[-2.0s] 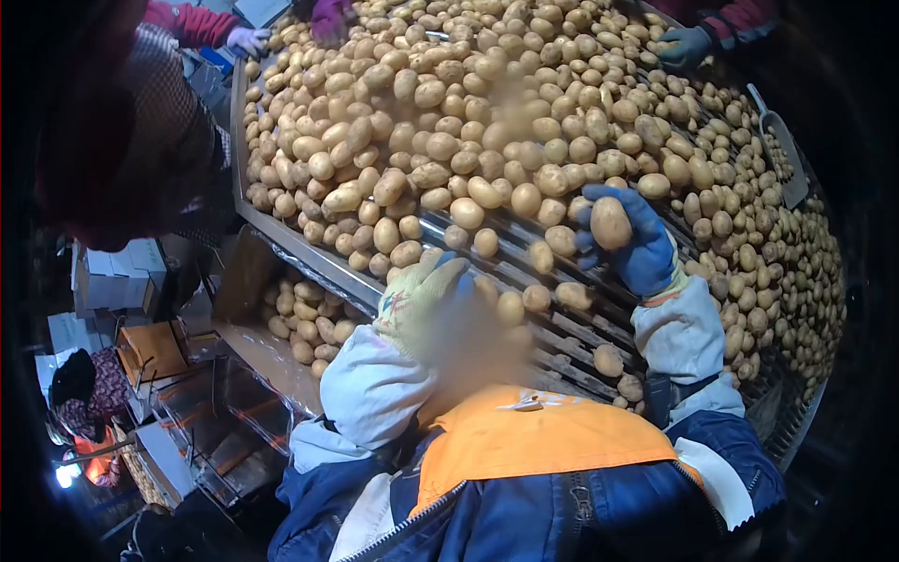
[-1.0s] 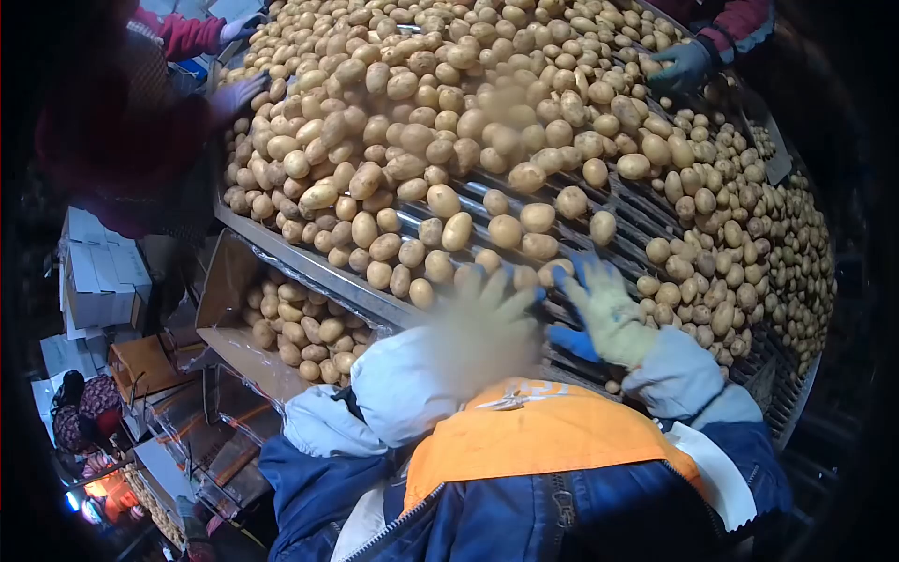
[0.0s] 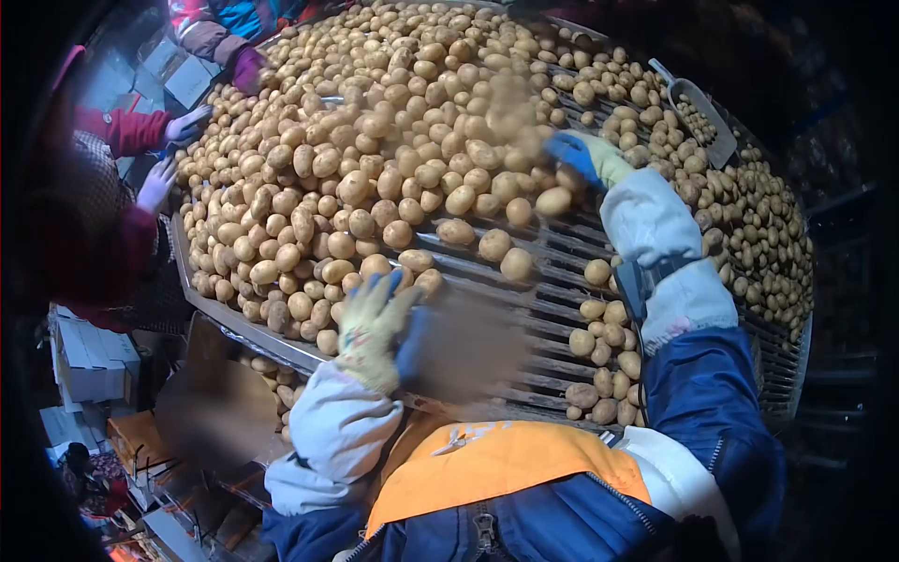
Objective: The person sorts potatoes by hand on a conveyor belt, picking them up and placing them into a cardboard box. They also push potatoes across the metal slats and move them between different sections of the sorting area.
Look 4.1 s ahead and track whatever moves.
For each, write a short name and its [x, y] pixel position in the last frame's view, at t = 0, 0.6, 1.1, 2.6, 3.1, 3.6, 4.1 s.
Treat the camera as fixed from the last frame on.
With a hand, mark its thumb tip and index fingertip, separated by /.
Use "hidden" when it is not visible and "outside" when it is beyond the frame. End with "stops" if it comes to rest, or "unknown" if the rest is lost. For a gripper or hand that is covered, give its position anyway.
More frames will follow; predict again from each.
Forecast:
left hand: [420, 318]/[419, 289] [478, 321]/[482, 293] [361, 321]/[397, 298] [252, 450]/[226, 440] [411, 309]/[394, 286] [524, 354]/[538, 334] [371, 337]/[414, 322]
right hand: [542, 147]/[544, 148] [502, 169]/[495, 136] [417, 257]/[415, 222] [468, 308]/[465, 271] [598, 304]/[601, 270] [537, 272]/[533, 240] [452, 313]/[450, 276]

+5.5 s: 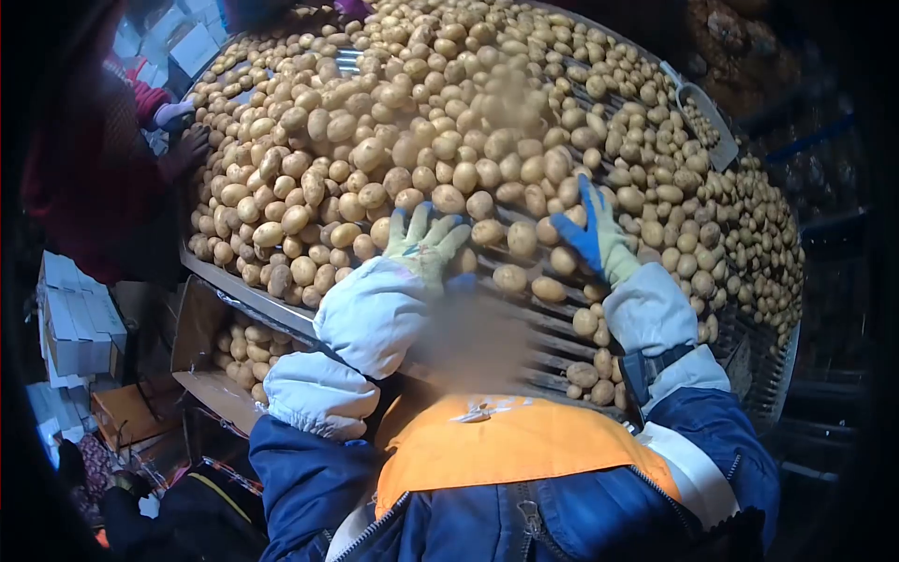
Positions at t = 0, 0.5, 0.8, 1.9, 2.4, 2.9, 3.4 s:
tan potato: hidden hidden hidden [461, 253] [378, 307] hidden hidden
left hand: [468, 283]/[468, 227] [420, 323]/[424, 301] [419, 298]/[417, 269] [449, 228]/[460, 224] [364, 312]/[373, 277] [261, 406]/[251, 386] [285, 430]/[273, 424]
right hand: [553, 221]/[581, 176] [548, 314]/[559, 268] [554, 265]/[558, 231] [569, 204]/[567, 201] [518, 223]/[509, 214] [410, 305]/[402, 268] [233, 382]/[227, 341]

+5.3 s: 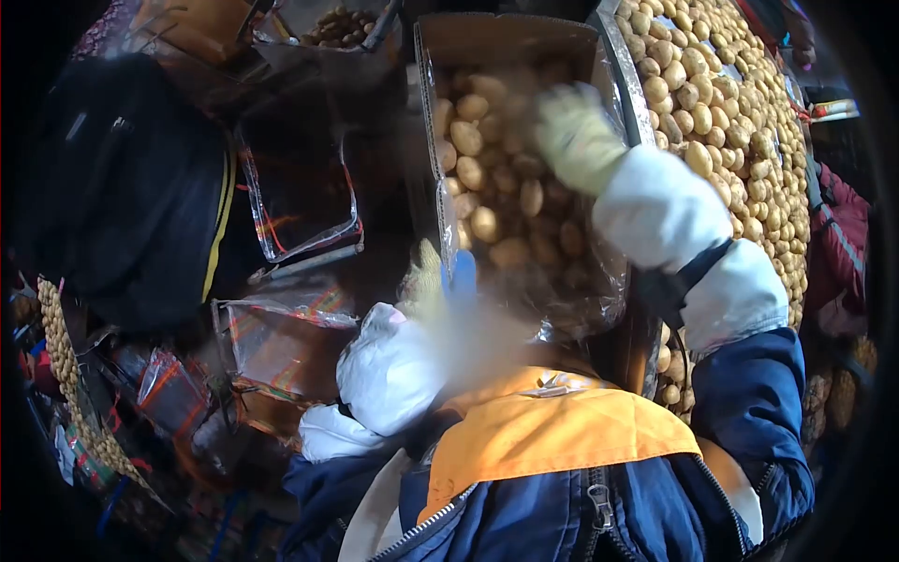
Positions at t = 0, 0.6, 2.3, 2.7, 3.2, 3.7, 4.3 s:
left hand: [467, 254]/[440, 245] [456, 264]/[426, 222] [559, 277]/[550, 246] [578, 395]/[572, 345] [574, 397]/[574, 375] [657, 413]/[662, 390] [682, 375]/[711, 343]
right hand: [549, 145]/[533, 123] [699, 284]/[702, 263] [691, 340]/[697, 321] [691, 337]/[696, 318] [688, 356]/[695, 336] [734, 388]/[748, 383] [697, 389]/[724, 370]

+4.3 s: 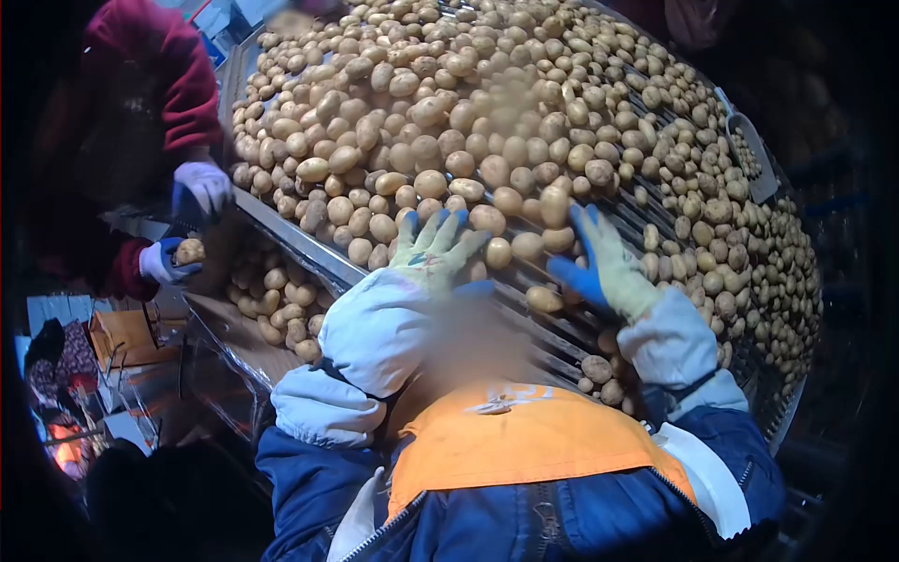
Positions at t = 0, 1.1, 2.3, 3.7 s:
left hand: [485, 289]/[483, 232] [477, 314]/[486, 287] [485, 248]/[515, 269] [151, 295]/[162, 279]
right hand: [558, 265]/[580, 210] [581, 273]/[574, 249] [543, 227]/[555, 215] [512, 226]/[523, 192]

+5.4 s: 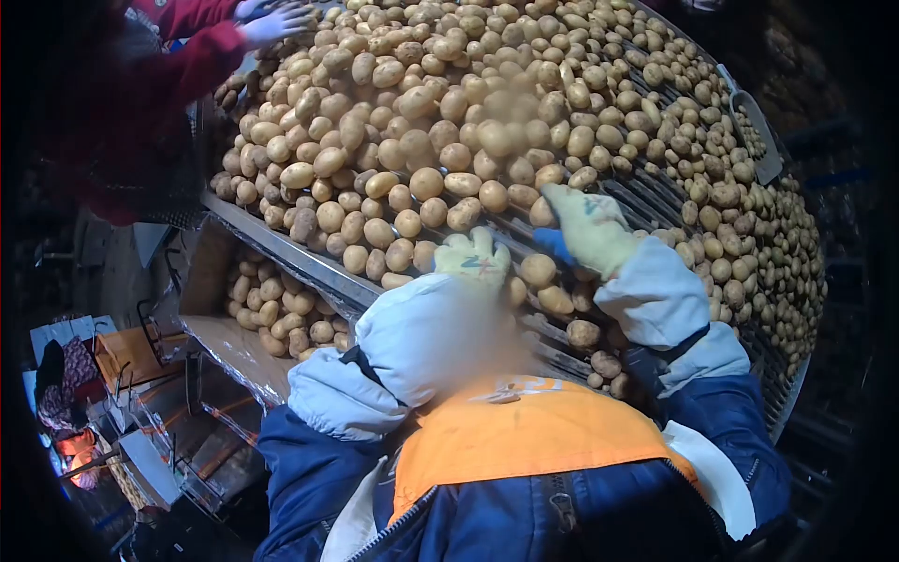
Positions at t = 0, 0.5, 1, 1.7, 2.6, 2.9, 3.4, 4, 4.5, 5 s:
brownish potato: [544, 212] [445, 255] hidden hidden hidden hidden hidden hidden hidden hidden
left hand: [482, 285]/[496, 258] [335, 267]/[370, 249] [249, 331]/[229, 311] [421, 215]/[410, 192] [496, 297]/[493, 254] [455, 177]/[450, 173] [373, 242]/[363, 215] [387, 270]/[375, 243] [485, 280]/[474, 238] [491, 285]/[510, 237]
right hand: [545, 233]/[546, 195] [463, 270]/[438, 253] [430, 151]/[425, 116] [614, 143]/[633, 116] [546, 286]/[547, 240] [486, 243]/[479, 187] [478, 165]/[458, 123] [497, 324]/[471, 302] [528, 299]/[519, 250] [563, 292]/[579, 235]

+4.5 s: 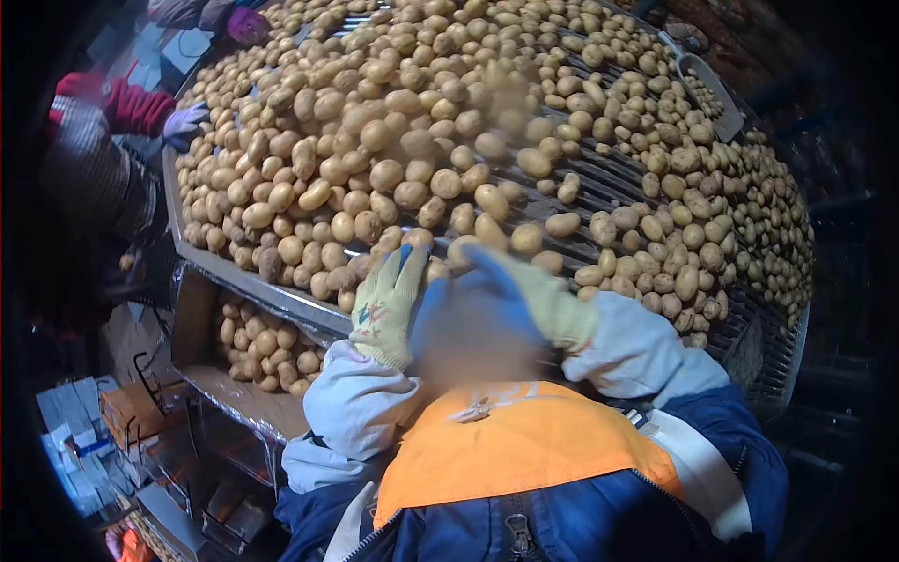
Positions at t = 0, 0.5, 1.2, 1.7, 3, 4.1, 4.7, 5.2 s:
left hand: [438, 287]/[422, 248] [450, 292]/[459, 242] [476, 277]/[476, 214] [464, 248]/[455, 214] [475, 299]/[469, 276] [435, 259]/[457, 265] [421, 298]/[434, 266] [136, 399]/[141, 383]
right hand: [484, 299]/[468, 253] [521, 287]/[527, 227] [522, 192]/[536, 134] [607, 311]/[607, 280] [554, 275]/[547, 245] [547, 190]/[541, 178] [462, 235]/[458, 203] [420, 238]/[415, 203]

